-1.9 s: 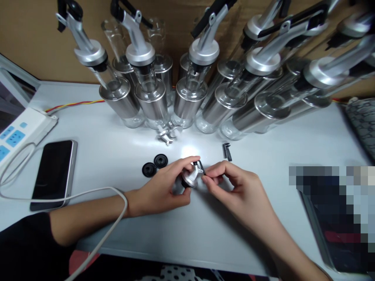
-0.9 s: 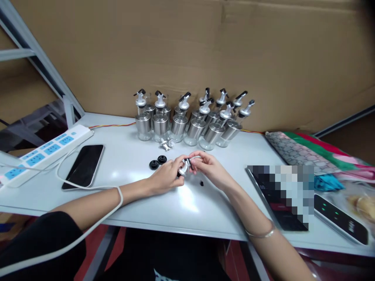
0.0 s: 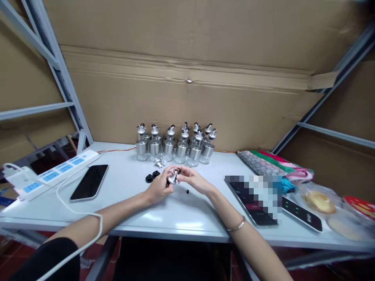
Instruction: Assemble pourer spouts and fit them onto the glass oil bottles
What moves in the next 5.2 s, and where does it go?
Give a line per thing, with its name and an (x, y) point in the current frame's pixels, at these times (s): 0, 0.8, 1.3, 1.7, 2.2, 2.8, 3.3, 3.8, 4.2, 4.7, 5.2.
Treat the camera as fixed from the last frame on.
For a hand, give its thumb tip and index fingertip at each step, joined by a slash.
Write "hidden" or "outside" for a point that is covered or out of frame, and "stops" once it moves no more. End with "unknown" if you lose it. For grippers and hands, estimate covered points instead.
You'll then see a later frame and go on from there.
silver pourer spout with black lever: (172, 176) hidden hidden (200, 176) (200, 167) (181, 160) (180, 164) (181, 168) (174, 126) (172, 123) (173, 128)
glass oil bottle with steel sleeve: hidden hidden hidden (166, 104) (175, 185) (175, 186) (175, 187) (178, 188) (172, 151) (169, 144) (171, 150)
small black plug: hidden (183, 186) (184, 180) (190, 182) (198, 184) stops
left hand: (170, 185)/(176, 165) (164, 127)/(170, 125) (168, 127)/(171, 129) (163, 77)/(162, 81) (182, 162)/(180, 162) (184, 173)/(177, 158) (186, 176)/(180, 160) (190, 184)/(185, 162) (179, 138)/(172, 122) (175, 129)/(170, 119) (174, 140)/(172, 129)
right hand: (176, 177)/(173, 173) (189, 169)/(187, 168) (184, 184)/(180, 185) (199, 180)/(196, 184) (194, 168)/(199, 172) (184, 148)/(181, 153) (183, 149)/(180, 159) (182, 152)/(181, 162) (204, 146)/(196, 151) (199, 148)/(193, 155) (197, 150)/(191, 156)

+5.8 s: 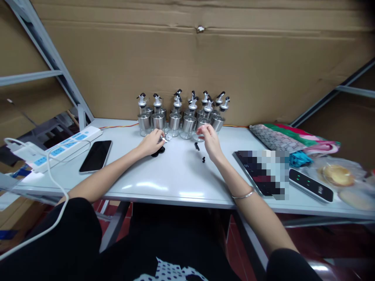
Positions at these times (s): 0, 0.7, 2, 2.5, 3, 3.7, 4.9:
silver pourer spout body: (164, 139) (179, 150) (180, 150) (180, 151) (180, 150) (180, 151) (190, 145)
small black plug: (204, 158) hidden (201, 149) (190, 147) (186, 145) (184, 147) hidden
left hand: (164, 141)/(164, 138) (181, 153)/(179, 148) (174, 153)/(179, 151) (174, 152)/(179, 152) (174, 154)/(176, 153) (175, 154)/(176, 157) (158, 140)/(162, 138)
right hand: (201, 125)/(200, 131) (182, 149)/(181, 149) (201, 152)/(200, 151) (189, 148)/(190, 146) (185, 147)/(188, 144) (184, 149)/(182, 146) (192, 134)/(190, 140)

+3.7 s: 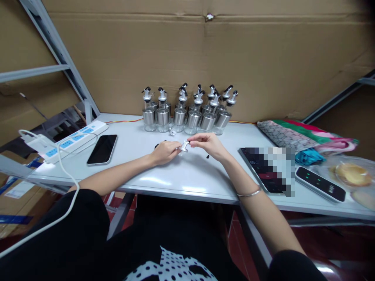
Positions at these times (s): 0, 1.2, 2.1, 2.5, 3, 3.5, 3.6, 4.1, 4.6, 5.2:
silver pourer spout body: (185, 146) (194, 139) (190, 132) (187, 135) (188, 138) (186, 139) (186, 139) (186, 138) (185, 138) (178, 135)
round black stopper: (165, 144) (165, 144) (177, 137) (178, 135) (183, 137) (182, 139) (182, 139) (181, 138) (181, 139) (177, 136)
left hand: (180, 149)/(180, 152) (162, 134)/(167, 133) (176, 133)/(171, 137) (176, 133)/(170, 136) (180, 140)/(180, 134) (179, 142)/(184, 136) (179, 142)/(184, 136) (180, 141)/(184, 136) (180, 142)/(183, 136) (180, 138)/(176, 135)
right hand: (189, 143)/(187, 141) (197, 128)/(195, 135) (198, 131)/(193, 129) (193, 137)/(190, 133) (192, 137)/(190, 137) (190, 139)/(190, 141) (190, 139)/(189, 141) (190, 139)/(191, 142) (188, 139)/(190, 141) (178, 139)/(177, 134)

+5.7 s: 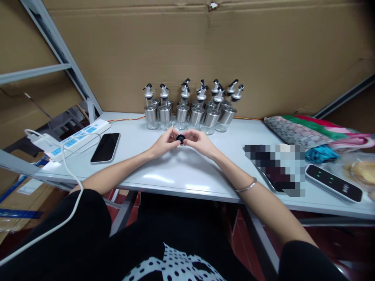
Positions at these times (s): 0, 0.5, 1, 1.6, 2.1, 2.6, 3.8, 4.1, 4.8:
black spout lever: hidden hidden hidden (205, 141) (198, 133) (187, 135) (182, 135) stops
left hand: (183, 143)/(178, 138) (184, 145)/(178, 139) (184, 143)/(185, 134) (182, 147)/(180, 132) (182, 149)/(181, 129) (185, 151)/(185, 128) (181, 148)/(180, 133) (182, 147)/(180, 132) (180, 147)/(185, 127)
right hand: (181, 142)/(181, 137) (184, 144)/(184, 140) (185, 142)/(187, 137) (204, 137)/(207, 140) (198, 135)/(199, 138) (190, 137)/(191, 139) (184, 141)/(185, 141) (185, 139)/(187, 140) (184, 139)/(187, 136)

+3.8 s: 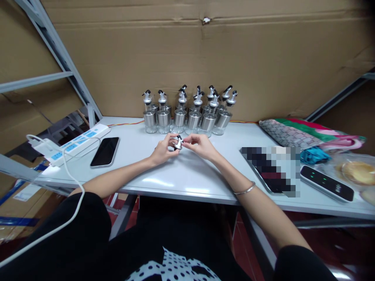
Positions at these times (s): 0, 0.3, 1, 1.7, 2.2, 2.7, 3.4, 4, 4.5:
left hand: (180, 151)/(179, 137) (181, 151)/(178, 135) (178, 150)/(183, 131) (178, 150)/(182, 130) (178, 150)/(184, 132) (177, 151)/(183, 134) stops

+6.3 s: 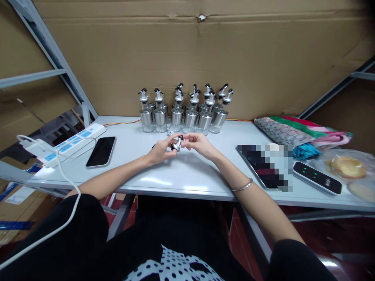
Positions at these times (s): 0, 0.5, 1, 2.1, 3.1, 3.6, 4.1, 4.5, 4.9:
left hand: (174, 152)/(182, 136) (175, 151)/(181, 135) (175, 150)/(180, 132) (173, 151)/(181, 134) (170, 149)/(176, 134) (170, 147)/(175, 132) (177, 144)/(180, 135) (178, 143)/(182, 137) (177, 139)/(182, 137)
right hand: (180, 145)/(181, 141) (179, 144)/(180, 141) (183, 139)/(181, 134) (183, 143)/(183, 138) (175, 145)/(176, 146) (176, 146)/(173, 142) (178, 142)/(176, 133) (178, 143)/(177, 135) (178, 141)/(177, 139)

